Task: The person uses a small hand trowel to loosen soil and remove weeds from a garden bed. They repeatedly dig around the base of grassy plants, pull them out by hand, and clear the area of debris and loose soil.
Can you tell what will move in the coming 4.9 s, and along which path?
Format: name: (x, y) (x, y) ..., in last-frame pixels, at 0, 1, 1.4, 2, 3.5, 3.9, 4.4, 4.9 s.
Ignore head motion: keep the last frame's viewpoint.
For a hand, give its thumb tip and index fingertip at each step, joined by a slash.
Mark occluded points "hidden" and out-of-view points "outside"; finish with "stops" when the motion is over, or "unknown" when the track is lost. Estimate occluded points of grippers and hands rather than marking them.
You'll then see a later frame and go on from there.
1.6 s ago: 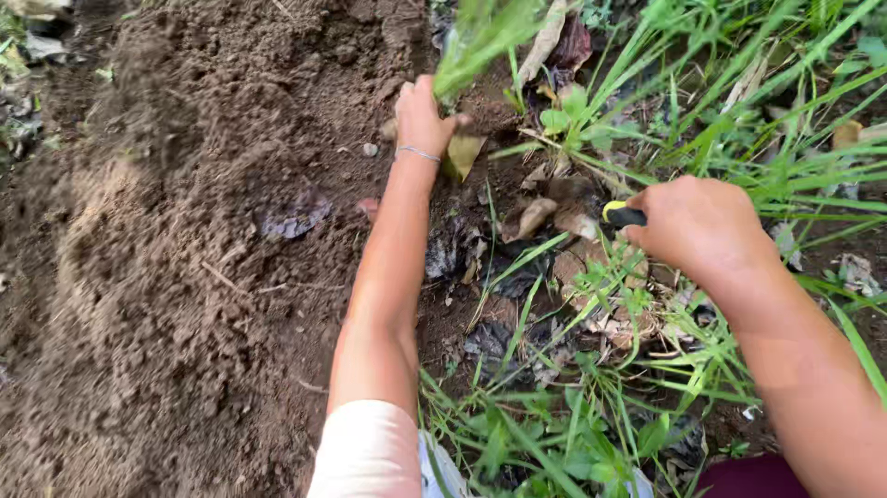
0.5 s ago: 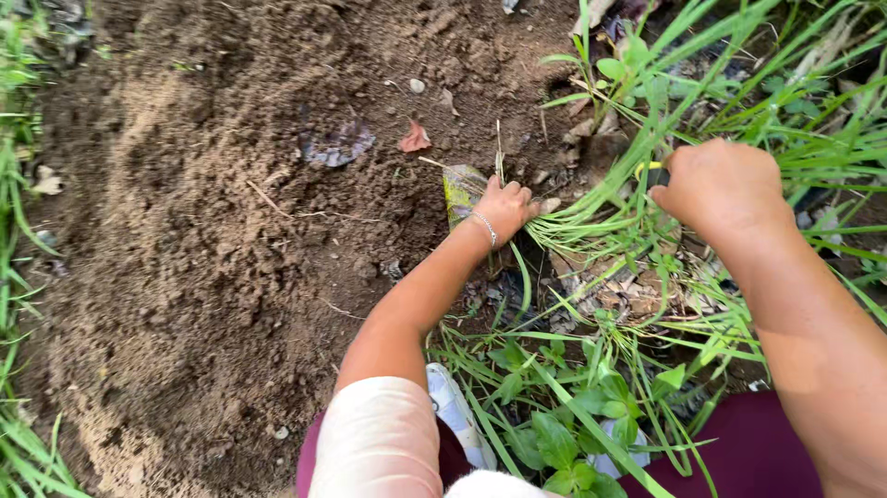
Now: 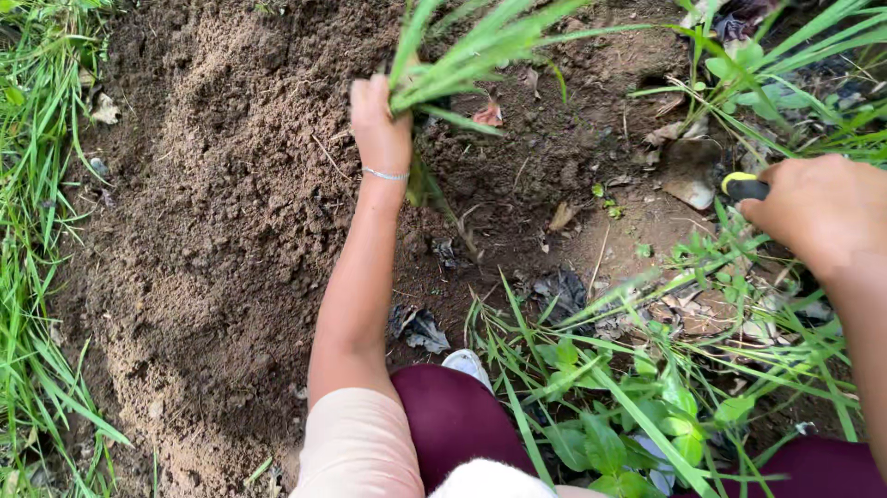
hand trowel with black and yellow handle: (729, 184) (722, 189) (730, 175) (600, 195) (642, 190) (642, 189) (642, 191) (647, 186)
bunch of pulled grass and dead leaves: (443, 76) (562, 90) (519, 145) (379, 184) (569, 271) (585, 283) (462, 223) (557, 309)
left hand: (400, 100)/(391, 85) (499, 103)/(511, 82) (459, 154)/(463, 151) (363, 247)/(345, 235) (509, 278)/(521, 249) (538, 286)/(544, 275) (414, 262)/(409, 246) (504, 295)/(516, 285)
right hand: (741, 212)/(766, 190) (742, 215)/(773, 200) (732, 228)/(735, 194) (647, 228)/(643, 202) (668, 193)/(675, 172) (668, 192)/(676, 172) (671, 185)/(675, 169) (675, 201)/(693, 171)

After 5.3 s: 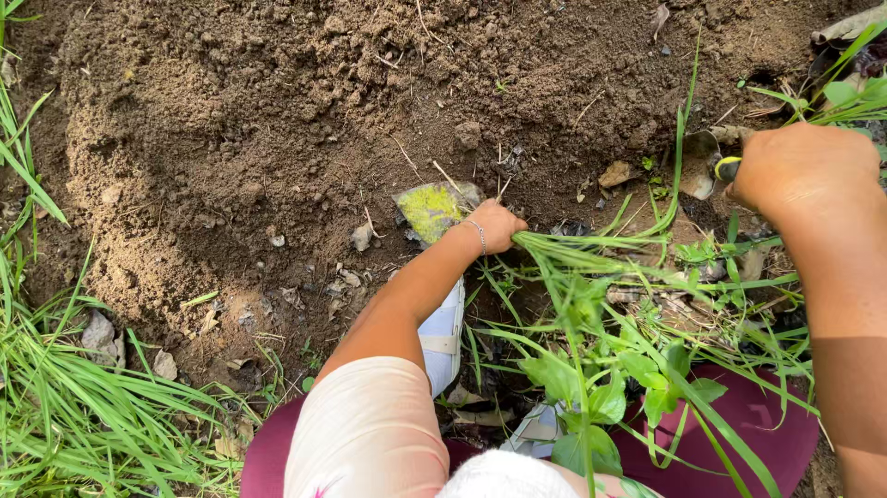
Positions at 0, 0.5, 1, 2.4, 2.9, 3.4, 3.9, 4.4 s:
hand trowel with black and yellow handle: (721, 167) (742, 185) (642, 276) (497, 257) (484, 234) (434, 220) (410, 212) (426, 218)
bunch of pulled grass and dead leaves: (561, 253) (559, 192) (321, 88) (458, 195) (350, 137) (260, 152) (219, 177) (290, 185)
left hand: (512, 237)/(518, 236) (518, 214)/(507, 214) (315, 124)/(299, 136) (417, 208)/(419, 200) (353, 196)/(338, 181) (321, 194)/(304, 189) (287, 197)/(276, 189) (338, 233)/(323, 228)
right hand: (754, 183)/(770, 171) (764, 220)/(784, 190) (691, 337)/(701, 299) (533, 296)/(531, 274) (527, 287)/(526, 245) (476, 268)/(471, 228) (456, 251)/(446, 250) (461, 265)/(453, 230)

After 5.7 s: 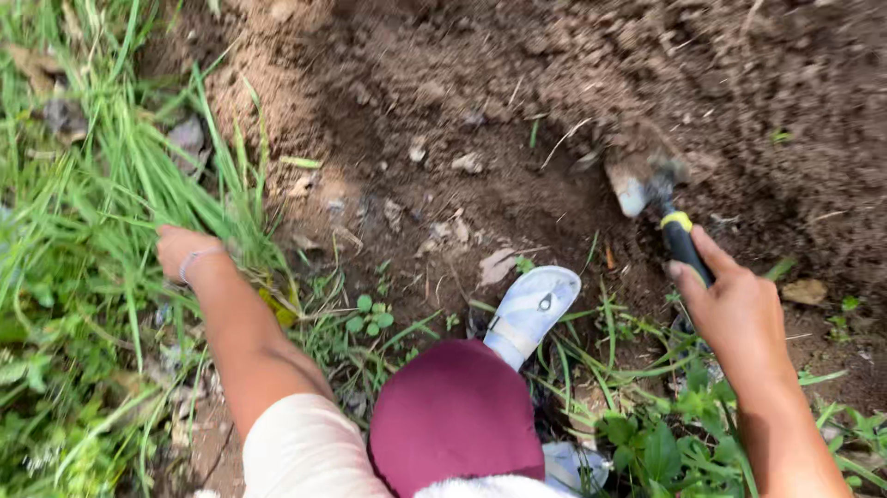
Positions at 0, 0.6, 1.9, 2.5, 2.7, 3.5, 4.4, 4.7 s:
hand trowel with black and yellow handle: (664, 205) (637, 156) (758, 235) (818, 149) (865, 142) (708, 209) (685, 245) (639, 211)
bunch of pulled grass and dead leaves: (229, 228) (241, 208) stops
left hand: (185, 234)/(171, 235) (588, 111)/(562, 85) (638, 200)/(628, 119) (699, 60)/(694, 44) (666, 62)/(674, 17) (638, 148)/(636, 105) (563, 205)/(551, 122) (570, 195)/(556, 126)
right hand: (680, 271)/(705, 234) (649, 212)/(667, 175) (746, 306)/(778, 274) (792, 266)/(822, 212) (847, 273)/(884, 218) (700, 286)/(725, 242) (682, 332)/(704, 287) (626, 274)/(658, 234)

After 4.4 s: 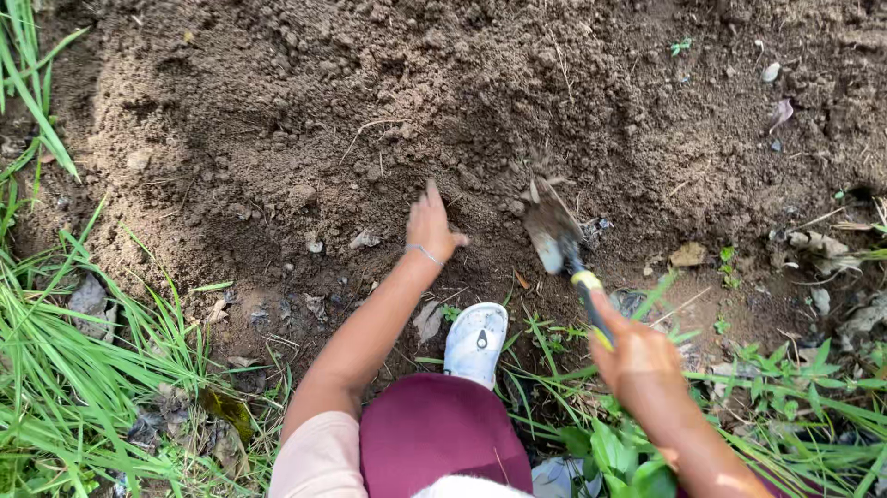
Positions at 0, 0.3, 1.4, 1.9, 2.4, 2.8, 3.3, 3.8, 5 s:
hand trowel with black and yellow handle: (571, 259) (532, 231) (507, 223) (523, 192) (545, 278) (492, 272) (510, 210) (436, 289) (529, 314)
left hand: (467, 245)/(427, 178) (472, 232)/(436, 176) (453, 221)/(439, 205) (453, 157)/(430, 101) (444, 271)/(423, 224) (432, 241)/(428, 204) (416, 167)/(392, 123) (376, 282)/(343, 255) (420, 268)/(406, 246)
right hand: (596, 339)/(599, 291) (542, 291)/(556, 245) (521, 286)/(523, 241) (575, 256)/(568, 267) (594, 348)/(575, 294) (518, 328)/(514, 279) (556, 276)/(532, 252) (476, 332)/(456, 290) (568, 385)/(555, 326)

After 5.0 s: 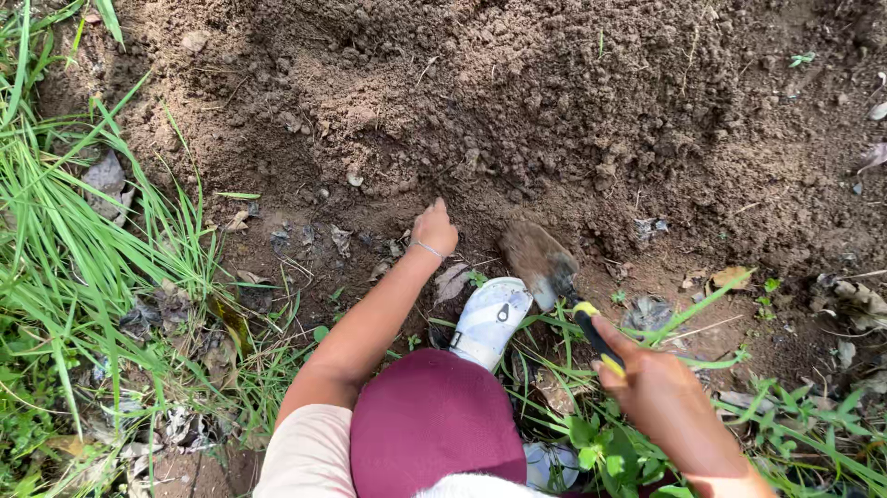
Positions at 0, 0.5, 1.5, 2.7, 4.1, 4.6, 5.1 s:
hand trowel with black and yellow handle: (568, 292) (510, 264) (621, 303) (621, 165) (629, 258) (832, 210) (806, 73)
left hand: (447, 227)/(438, 203) (447, 207)/(434, 185) (498, 253)/(490, 197) (517, 95)/(520, 74) (566, 184)/(558, 168) (537, 128)/(519, 78) (536, 138)/(514, 85)
right hand: (592, 368)/(591, 309) (520, 316)/(526, 268) (646, 374)/(640, 318) (628, 257)/(635, 203) (629, 340)/(642, 282) (811, 295)/(853, 252) (785, 135)/(817, 102)

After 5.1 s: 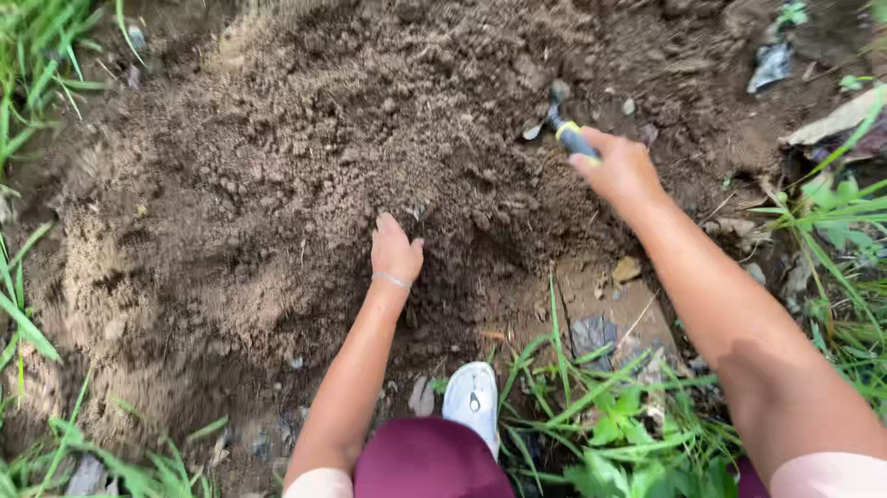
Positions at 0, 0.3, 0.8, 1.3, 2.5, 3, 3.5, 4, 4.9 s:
hand trowel with black and yellow handle: (560, 125) (533, 171) (672, 274) (601, 222) (667, 7) (670, 86) (688, 234) (593, 202) (639, 325)
left hand: (422, 249)/(383, 222) (427, 246)/(386, 217) (434, 232)/(387, 195) (435, 232)/(394, 196) (441, 254)/(428, 221) (430, 251)/(427, 228) (434, 257)/(430, 224) (493, 243)/(501, 219) (583, 290)/(574, 287)
right hand: (577, 168)/(583, 136) (555, 237)/(547, 193) (683, 345)/(704, 300) (589, 259)/(599, 247) (658, 61)/(680, 32) (669, 161)/(698, 104) (692, 300)/(708, 247) (619, 276)/(612, 220) (633, 383)/(637, 347)

